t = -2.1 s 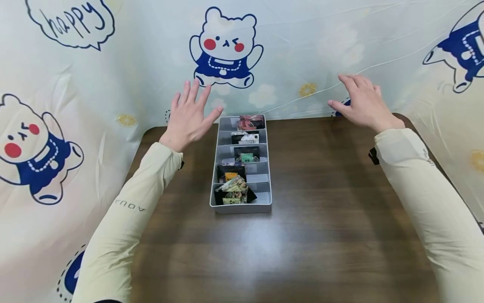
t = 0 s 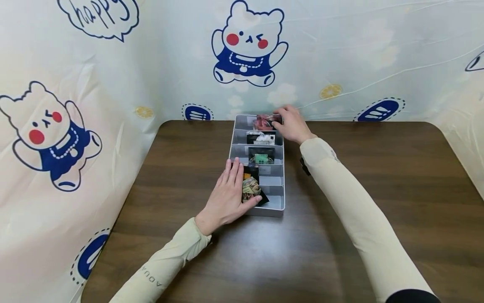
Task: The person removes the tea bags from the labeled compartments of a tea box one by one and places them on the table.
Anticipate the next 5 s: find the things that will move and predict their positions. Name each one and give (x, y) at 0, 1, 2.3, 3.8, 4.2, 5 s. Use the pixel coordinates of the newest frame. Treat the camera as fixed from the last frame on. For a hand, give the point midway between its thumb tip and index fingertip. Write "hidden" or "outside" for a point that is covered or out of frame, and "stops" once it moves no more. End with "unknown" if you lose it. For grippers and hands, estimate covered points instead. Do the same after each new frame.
red and black tea bag: (265, 123) (259, 123) (265, 123) (270, 118) (273, 109) (293, 104)
right hand: (266, 117) (255, 117) (267, 122) (271, 112) (277, 102) (297, 95)

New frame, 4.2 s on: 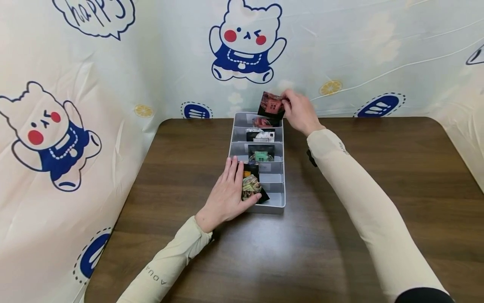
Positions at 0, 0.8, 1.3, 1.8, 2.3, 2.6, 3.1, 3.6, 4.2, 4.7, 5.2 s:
red and black tea bag: (271, 106) (293, 101) (303, 110) (307, 130) (305, 141) (303, 146) (303, 147) (304, 147) (299, 151) stops
right hand: (276, 99) (296, 92) (304, 99) (307, 117) (303, 130) (302, 136) (301, 136) (303, 136) (300, 131) (273, 117) (253, 118)

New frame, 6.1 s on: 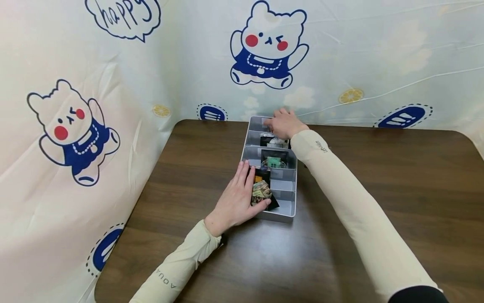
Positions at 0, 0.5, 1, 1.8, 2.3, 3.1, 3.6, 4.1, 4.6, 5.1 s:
red and black tea bag: hidden hidden hidden (280, 129) (281, 128) (283, 126) (294, 113) (306, 124) (324, 135) (340, 146)
right hand: (261, 126) (261, 125) (264, 126) (283, 129) (283, 129) (286, 121) (299, 106) (312, 111) (328, 120) (345, 132)

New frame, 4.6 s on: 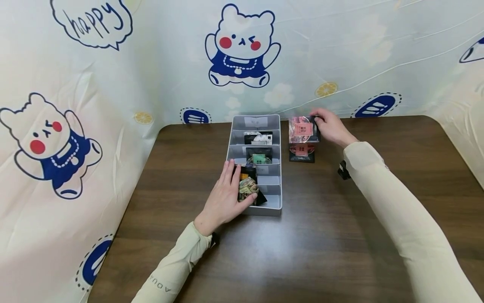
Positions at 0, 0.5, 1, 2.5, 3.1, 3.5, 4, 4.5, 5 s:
red and black tea bag: (303, 130) (319, 139) (331, 144) (339, 152) stops
right hand: (306, 115) (323, 125) (333, 131) (341, 141) (341, 143) (343, 143) (341, 140) (320, 127) (284, 121)

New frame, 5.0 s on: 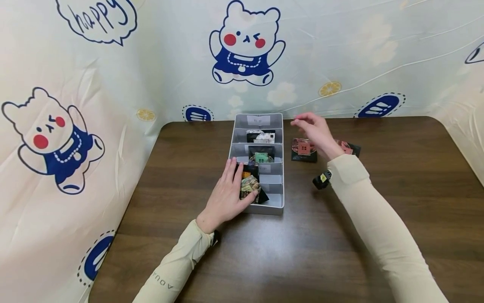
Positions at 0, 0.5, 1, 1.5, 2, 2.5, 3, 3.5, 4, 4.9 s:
right hand: (288, 119) (270, 131) (265, 134) (264, 134) (264, 135) stops

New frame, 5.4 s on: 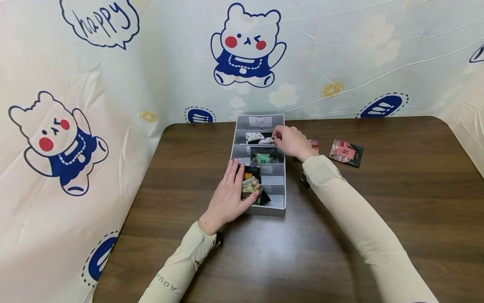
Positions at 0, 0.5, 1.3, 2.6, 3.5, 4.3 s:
white and black tea bag: (262, 141) (264, 140) (267, 137) (282, 132) (314, 138) (357, 146)
right hand: (266, 139) (269, 137) (272, 131) (289, 125) (320, 128) (366, 137)

